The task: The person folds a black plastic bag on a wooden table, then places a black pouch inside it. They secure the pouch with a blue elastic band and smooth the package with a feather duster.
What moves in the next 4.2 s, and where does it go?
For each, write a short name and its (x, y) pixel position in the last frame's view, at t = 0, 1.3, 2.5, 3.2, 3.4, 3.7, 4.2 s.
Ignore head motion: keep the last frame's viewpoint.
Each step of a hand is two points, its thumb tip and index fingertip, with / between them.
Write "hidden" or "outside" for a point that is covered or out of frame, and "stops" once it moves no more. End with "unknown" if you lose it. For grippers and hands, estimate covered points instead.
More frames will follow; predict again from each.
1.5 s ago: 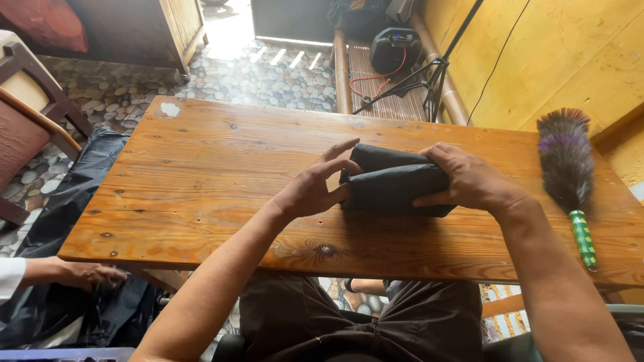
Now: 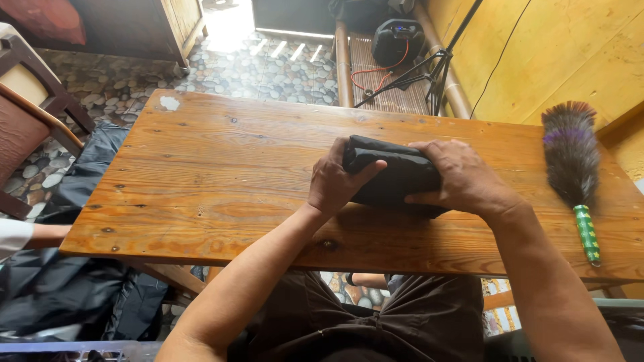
folded black plastic bag: (394, 177) (382, 186) (408, 177) (398, 180) (396, 179) (391, 181) (389, 180)
left hand: (381, 164)/(354, 151) (374, 163)/(352, 165) (380, 171)/(375, 153) (367, 165)/(375, 155) (366, 161)/(375, 153) (360, 156)/(365, 151) (359, 155)/(359, 148)
right hand: (407, 202)/(409, 148) (391, 168)/(400, 156) (434, 163)/(440, 149) (406, 169)/(418, 147) (405, 169)/(414, 143) (388, 186)/(402, 140) (384, 185)/(400, 142)

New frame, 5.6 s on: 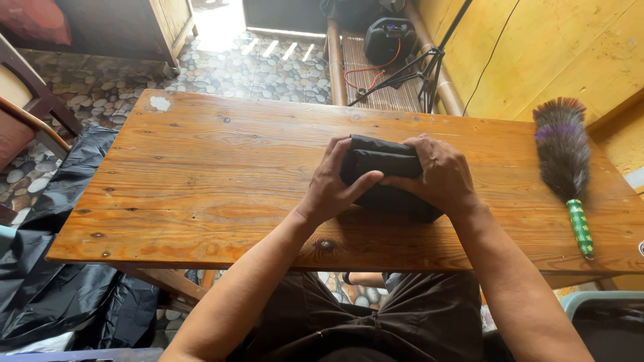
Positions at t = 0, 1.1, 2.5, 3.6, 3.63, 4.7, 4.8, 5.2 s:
folded black plastic bag: (389, 177) (388, 184) (417, 177) (413, 169) (413, 168) (425, 174) (425, 176) (399, 144)
left hand: (379, 175)/(363, 139) (367, 162)/(356, 148) (424, 141)/(388, 152) (383, 156)/(387, 145) (383, 156)/(387, 146) (389, 152)/(371, 162) (389, 153)/(376, 160) (385, 148)/(350, 106)
right hand: (384, 179)/(404, 144) (424, 166)/(425, 150) (420, 143)/(416, 122) (420, 148)/(413, 134) (423, 147)/(413, 133) (423, 165)/(425, 154) (417, 171)/(420, 159) (409, 167)/(424, 135)

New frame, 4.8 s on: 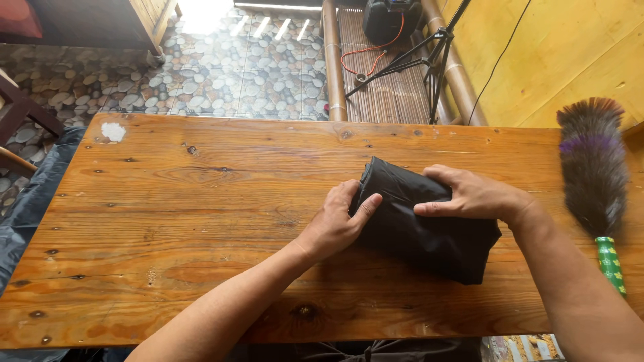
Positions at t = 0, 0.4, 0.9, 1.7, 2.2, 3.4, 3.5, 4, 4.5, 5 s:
folded black plastic bag: (425, 220) (391, 189) (386, 184) (378, 178) (374, 181) (371, 181) (370, 183) (363, 187) (385, 163) (380, 166)
left hand: (379, 199)/(365, 201) (372, 202)/(331, 137) (376, 207)/(357, 157) (373, 209)/(356, 166) (369, 204)/(348, 185) (355, 178)/(327, 173) (357, 179)/(329, 176) (363, 182)/(339, 176) (350, 178)/(328, 145) (346, 169)/(324, 151)
right hand: (415, 212)/(419, 191) (404, 214)/(422, 177) (402, 218)/(406, 153) (391, 208)/(402, 154) (389, 206)/(395, 152) (378, 207)/(394, 133) (365, 216)/(390, 126) (360, 214)/(369, 152) (381, 162)/(399, 144) (377, 165)/(396, 151)

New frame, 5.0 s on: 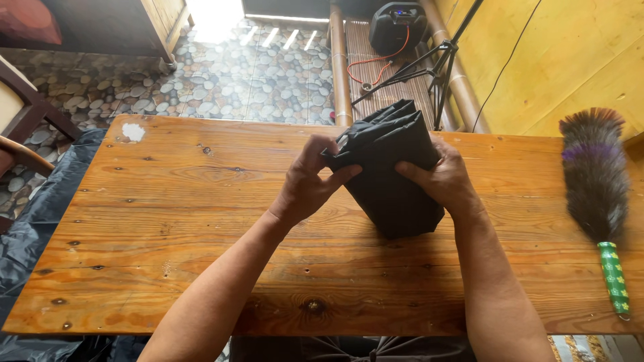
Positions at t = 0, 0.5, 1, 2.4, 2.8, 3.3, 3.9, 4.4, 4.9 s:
folded black plastic bag: (388, 168) (378, 164) (377, 168) (379, 213) (369, 210) (365, 212) (366, 212) (371, 195) (373, 173)
left hand: (356, 171)/(335, 152) (378, 189)/(361, 153) (381, 180)/(364, 166) (363, 165)/(338, 146) (349, 165)/(323, 175) (340, 162)/(330, 140) (362, 185)/(351, 166) (356, 190)/(334, 161) (348, 189)/(320, 153)
right hand: (386, 167)/(404, 154) (381, 155)/(397, 149) (383, 152)/(395, 153) (386, 215)/(378, 179) (363, 172)/(366, 170) (363, 173)/(376, 182) (363, 171)/(374, 177) (381, 172)/(391, 156) (424, 175)/(445, 150)

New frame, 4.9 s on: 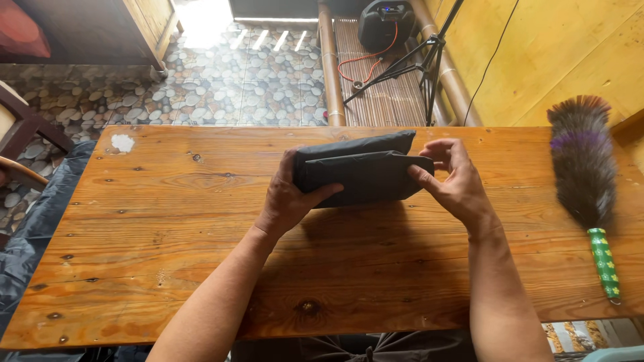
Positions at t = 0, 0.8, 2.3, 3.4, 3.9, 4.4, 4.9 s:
folded black plastic bag: (360, 172) (362, 170) (370, 192) (371, 190) (368, 195) (368, 197) (362, 204)
left hand: (336, 189)/(308, 155) (339, 195)/(310, 154) (363, 211)/(340, 163) (336, 185)/(338, 165) (330, 176)/(335, 166) (342, 184)/(301, 142) (337, 166)/(322, 175)
right hand: (411, 171)/(430, 146) (412, 155)/(407, 163) (375, 211)/(387, 151) (379, 203)/(391, 151) (372, 206)/(384, 156) (366, 200)/(379, 158) (346, 161)/(348, 152)

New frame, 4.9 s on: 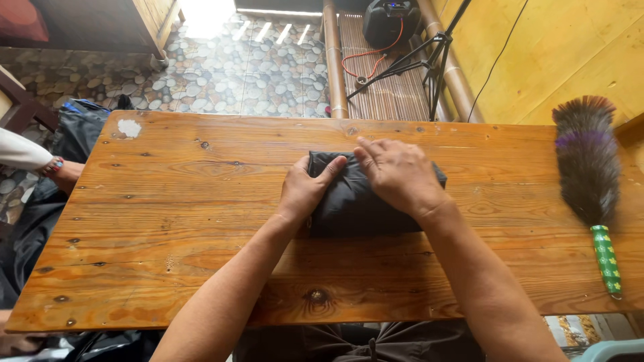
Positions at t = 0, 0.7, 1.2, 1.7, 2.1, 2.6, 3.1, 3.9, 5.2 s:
folded black plastic bag: (370, 195) (362, 199) (361, 199) (360, 190) (361, 184) (361, 208) (361, 221) (354, 215) (284, 216)
left hand: (347, 157)/(331, 166) (354, 178)/(338, 154) (351, 181)/(337, 155) (339, 159)/(321, 158) (332, 152)/(317, 158) (336, 169)/(322, 172) (339, 200)/(322, 177) (336, 201)/(321, 175) outside
right hand: (357, 152)/(358, 144) (346, 155)/(358, 164) (346, 158)/(356, 164) (353, 153)/(363, 149) (403, 132)/(397, 136) (368, 171)/(374, 148) (335, 195)/(337, 174) (348, 191)/(346, 172) unknown

